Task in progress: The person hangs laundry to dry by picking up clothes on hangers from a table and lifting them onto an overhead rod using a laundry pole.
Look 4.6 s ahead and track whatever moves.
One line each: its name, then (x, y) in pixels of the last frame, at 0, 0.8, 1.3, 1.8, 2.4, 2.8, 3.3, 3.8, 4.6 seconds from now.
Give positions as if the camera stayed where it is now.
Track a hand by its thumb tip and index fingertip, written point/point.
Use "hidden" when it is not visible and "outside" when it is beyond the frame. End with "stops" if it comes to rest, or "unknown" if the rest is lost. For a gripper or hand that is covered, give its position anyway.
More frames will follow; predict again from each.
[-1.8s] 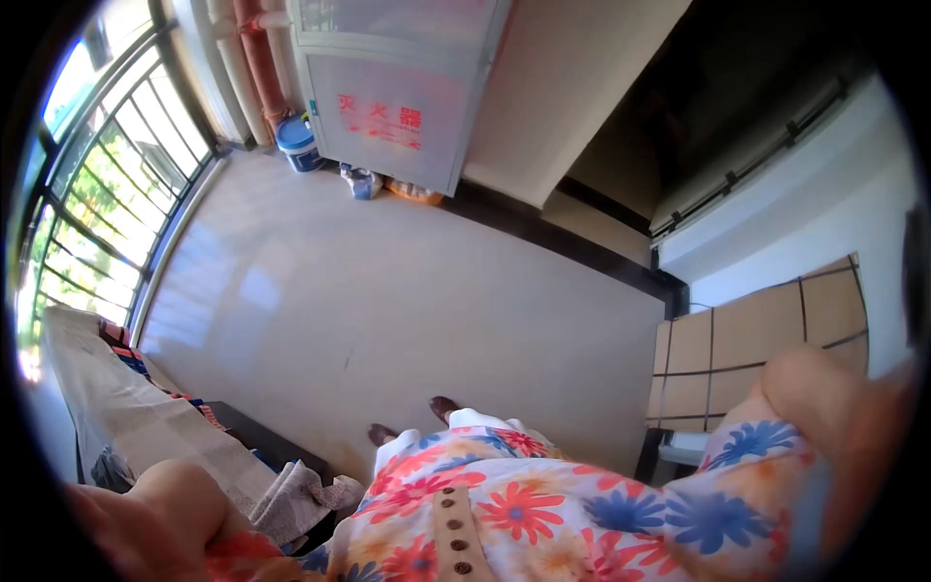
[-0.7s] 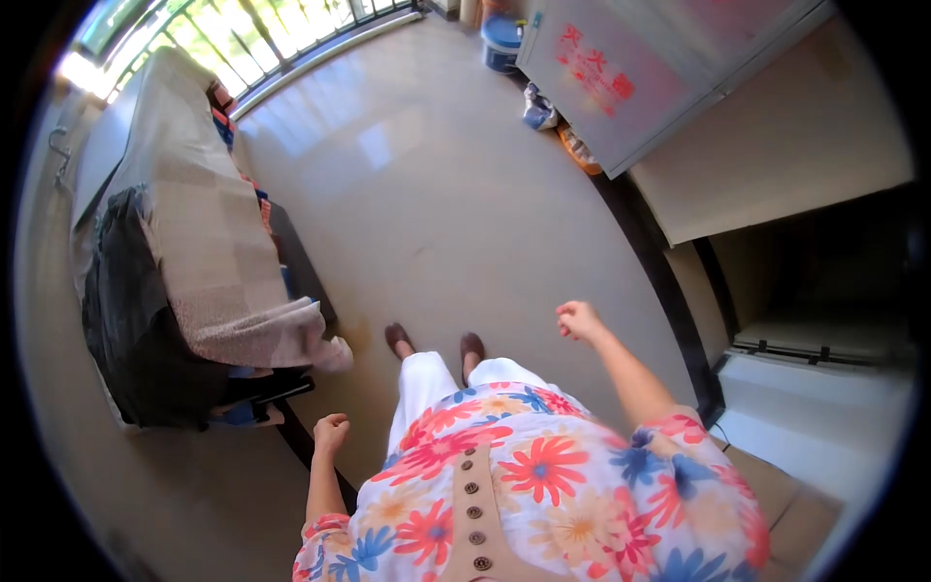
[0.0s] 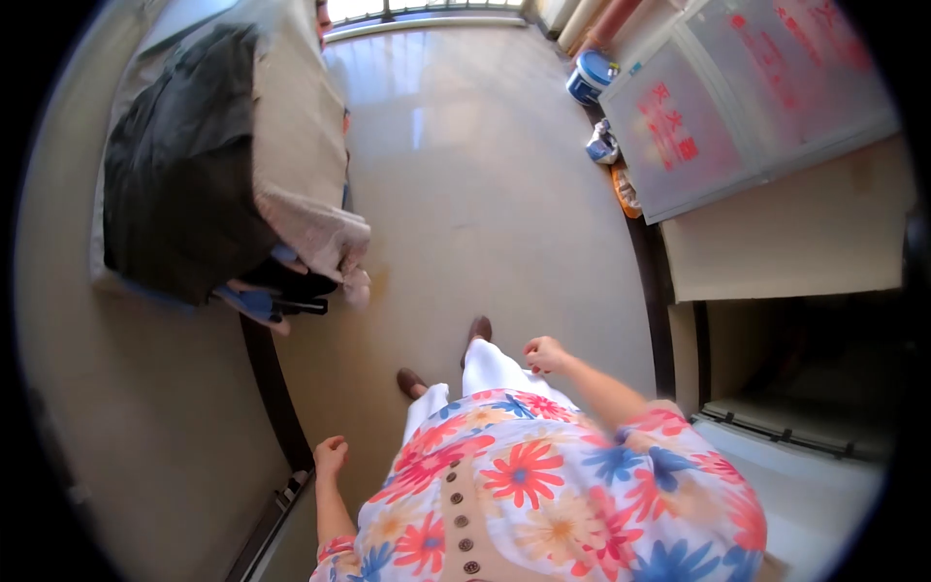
metal laundry pole: hidden (223, 578) (223, 578) (215, 569) (138, 467) (241, 170) (315, 100) (303, 120) (296, 134)
dark gray shorts on hanger: (182, 167) (182, 167) (182, 167) (182, 167) (182, 167) (182, 167) (221, 165) (227, 164) (197, 162)
left hand: (343, 447)/(341, 441) (267, 533)/(260, 535) outside outside (90, 480)/(95, 473) (87, 216)/(96, 201) (129, 123)/(132, 109) (136, 125)/(135, 115) (113, 127)/(114, 118)
right hand: (530, 361)/(525, 357) (456, 339)/(452, 339) (380, 380)/(382, 380) (366, 390)/(368, 385) (282, 404)/(273, 383) (384, 316)/(408, 322) (351, 271)/(366, 281) (339, 272)/(354, 277) (350, 277)/(365, 282)

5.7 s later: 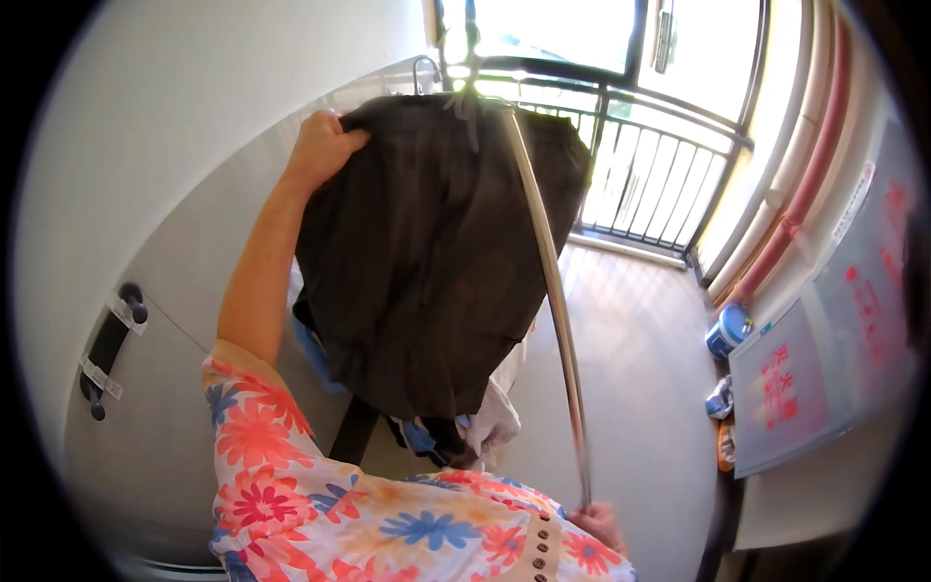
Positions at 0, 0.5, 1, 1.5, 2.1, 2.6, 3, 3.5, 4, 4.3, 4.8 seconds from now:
metal laundry pole: (559, 306) (609, 274) (680, 250) (731, 187) (615, 79) outside hidden hidden hidden outside (308, 57)
dark gray shorts on hanger: (433, 247) (507, 199) (621, 143) (689, 67) outside outside hidden hidden hidden outside outside
left hand: (369, 132)/(375, 122) (423, 68)/(434, 59) outside (754, 274)/(743, 246) outside outside (275, 254)/(288, 212) (224, 343)/(235, 328) (230, 353)/(241, 343) (237, 361)/(249, 352) (287, 300)/(307, 282)
right hand: (568, 515)/(578, 523) (578, 509)/(581, 515) (604, 466)/(607, 475) (625, 402)/(628, 411) (506, 441)/(505, 449) (479, 366)/(479, 392) (362, 28)/(366, 100) outside outside/(222, 6) (235, 30)/(247, 58) (396, 291)/(404, 312)

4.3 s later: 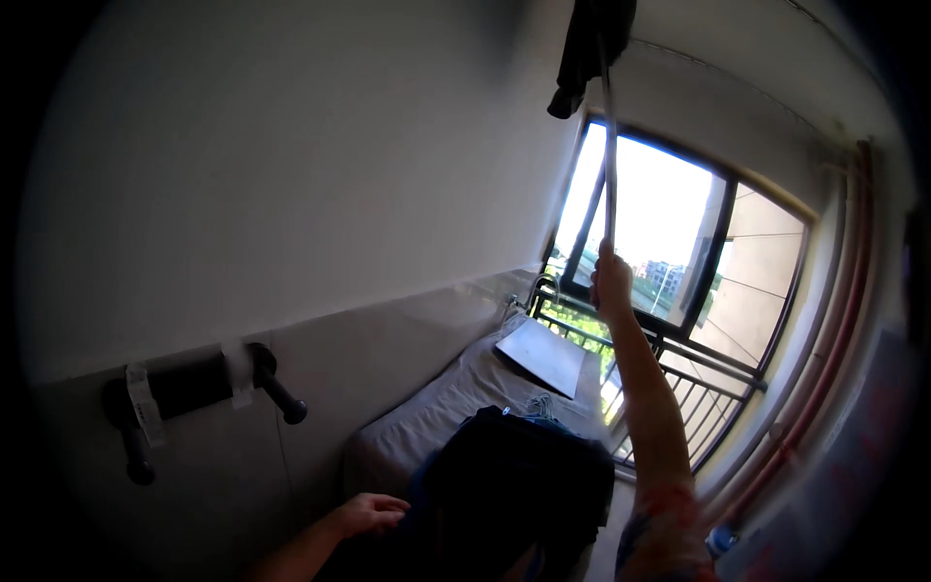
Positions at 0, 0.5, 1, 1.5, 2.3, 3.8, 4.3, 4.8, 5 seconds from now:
metal laundry pole: (610, 138) (615, 296) (647, 418) (655, 465) (594, 509) (582, 505) (580, 485) (635, 490) (744, 475)
black pants on hanger: (516, 487) (516, 487) (516, 487) (516, 487) (534, 481) (541, 475) (556, 460) (608, 403) (704, 392)
left hand: (402, 517)/(407, 509) (569, 490)/(571, 478) (681, 497)/(677, 495) (542, 434)/(541, 431) (535, 396)/(526, 395) (544, 388)/(535, 385) (554, 363)/(544, 362) (691, 495)/(681, 487) (781, 518)/(779, 495)
right hand: (607, 240)/(598, 272) (629, 494)/(621, 508) outside (636, 570)/(639, 579) outside outside outside outside outside

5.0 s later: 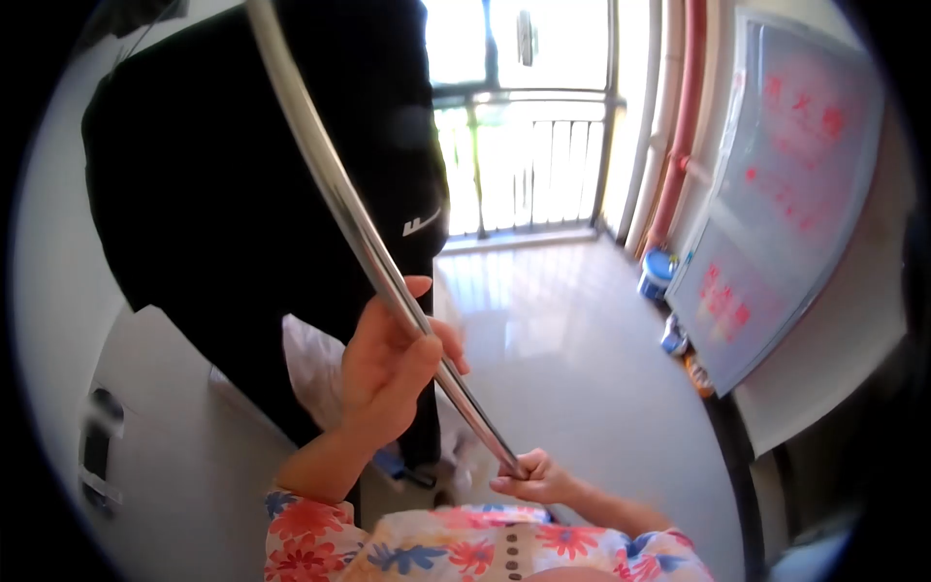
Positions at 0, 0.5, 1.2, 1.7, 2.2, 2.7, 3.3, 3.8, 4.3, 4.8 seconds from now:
metal laundry pole: (371, 255) (574, 148) (589, 77) outside outside outside outside outside (432, 68) (432, 142)
black pants on hanger: (262, 182) (331, 71) outside outside outside outside outside outside (458, 5) (458, 5)
left hand: (430, 342)/(429, 282) (594, 89)/(610, 65) (466, 13)/outside (385, 93)/(390, 70) (393, 98)/(394, 80) (357, 115)/(357, 98) (334, 146)/(334, 135) (344, 191)/(345, 186) (333, 254)/(333, 252) (343, 250)/(338, 260)
right hand: (495, 484)/(514, 488) (580, 502)/(581, 505) (579, 289)/(584, 302) (534, 53)/(550, 69) outside outside (442, 9)/(449, 14) (439, 9)/(447, 13) (435, 114)/(439, 118) (458, 195)/(465, 197)

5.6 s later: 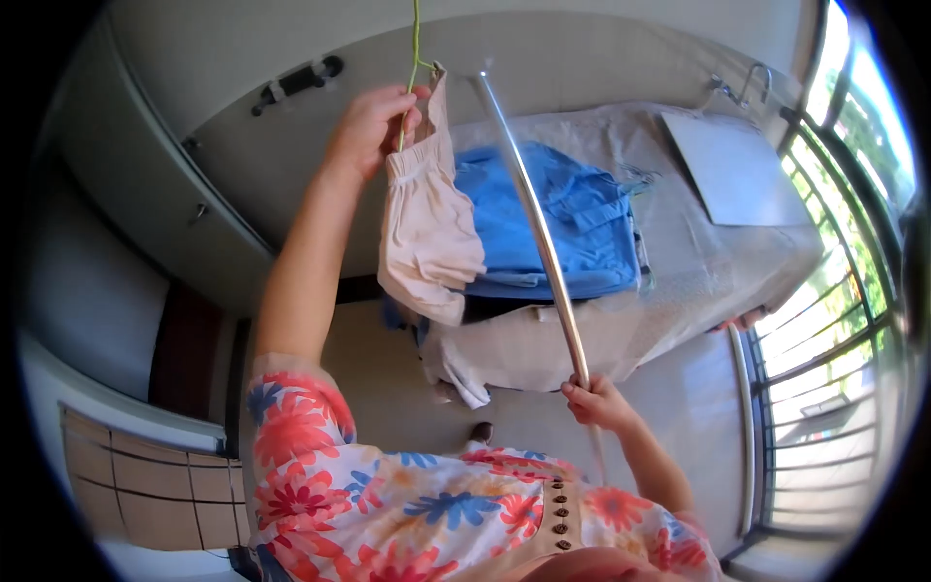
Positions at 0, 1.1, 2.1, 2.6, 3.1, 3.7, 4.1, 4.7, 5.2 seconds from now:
metal laundry pole: (548, 259) (492, 203) hidden hidden hidden hidden hidden hidden hidden
beige pants on green hanger: (426, 218) (304, 183) hidden hidden hidden hidden hidden hidden hidden
left hand: (411, 99)/(426, 97) (264, 181)/(247, 130) (691, 339)/(700, 255) unknown
right hand: (566, 386)/(575, 400) (467, 254)/(482, 275) unknown

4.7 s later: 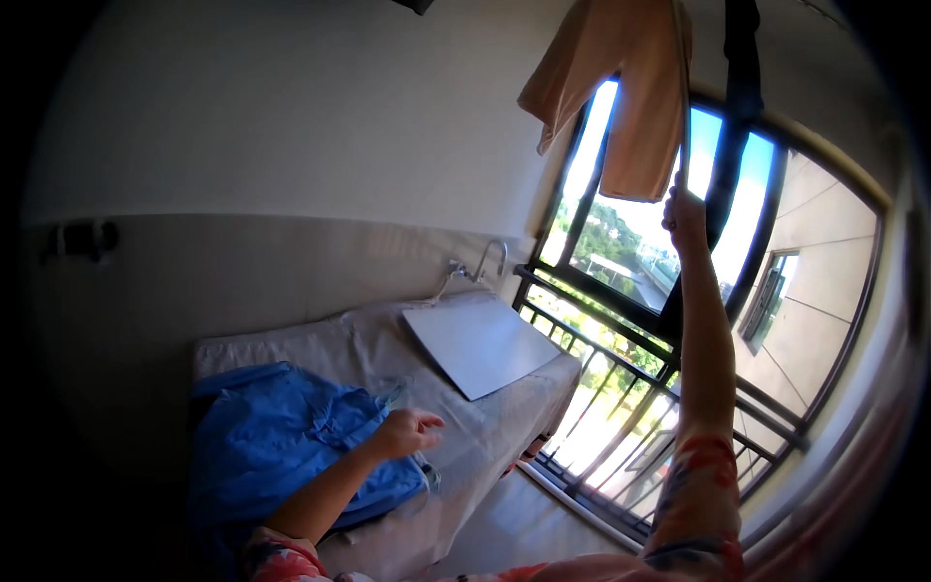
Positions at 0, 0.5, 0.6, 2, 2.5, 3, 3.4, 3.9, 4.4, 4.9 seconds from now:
metal laundry pole: (687, 95) (649, 258) (650, 301) hidden (598, 548) (491, 574) (520, 550) (589, 534) (632, 523) (754, 494)
beige pants on green hanger: (618, 80) (786, 395) stops
blue shirt on hanger: (291, 444) (291, 444) (291, 444) hidden hidden hidden hidden outside outside (711, 497)
left hand: (439, 439)/(439, 424) (361, 422)/(362, 418) (341, 417)/(343, 415) unknown
right hand: (675, 175)/(673, 198) (622, 313)/(619, 332) (622, 346)/(620, 363) unknown

